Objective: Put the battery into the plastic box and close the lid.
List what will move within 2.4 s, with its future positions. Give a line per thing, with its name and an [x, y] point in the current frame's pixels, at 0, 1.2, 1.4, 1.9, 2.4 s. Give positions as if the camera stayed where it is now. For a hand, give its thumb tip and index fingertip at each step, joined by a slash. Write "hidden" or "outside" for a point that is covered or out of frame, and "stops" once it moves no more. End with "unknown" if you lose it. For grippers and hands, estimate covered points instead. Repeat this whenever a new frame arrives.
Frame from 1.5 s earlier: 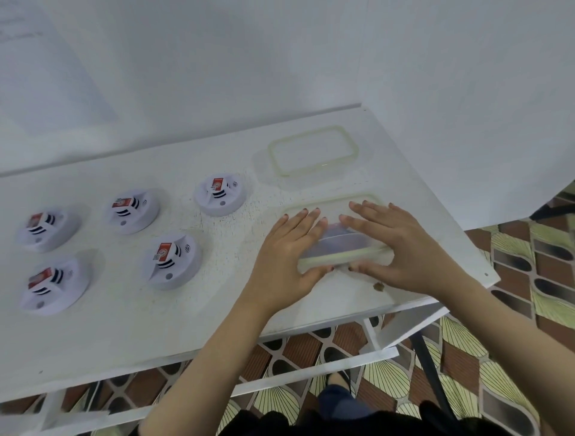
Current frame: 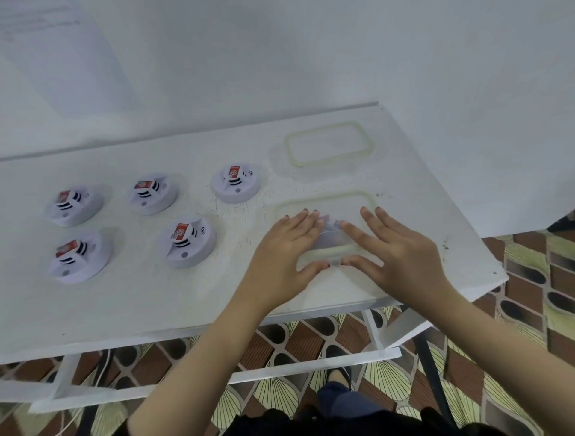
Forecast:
clear lidded plastic box with batteries: [329, 229] [318, 228] [319, 228] [325, 227] [345, 211]
left hand: [331, 262]/[322, 219] [329, 272]/[316, 214] [328, 268]/[316, 220] [300, 230]/[275, 197] [322, 234]/[313, 210]
right hand: [343, 252]/[345, 222] [346, 265]/[342, 245] [346, 260]/[342, 244] [357, 260]/[383, 205] [399, 195]/[376, 192]

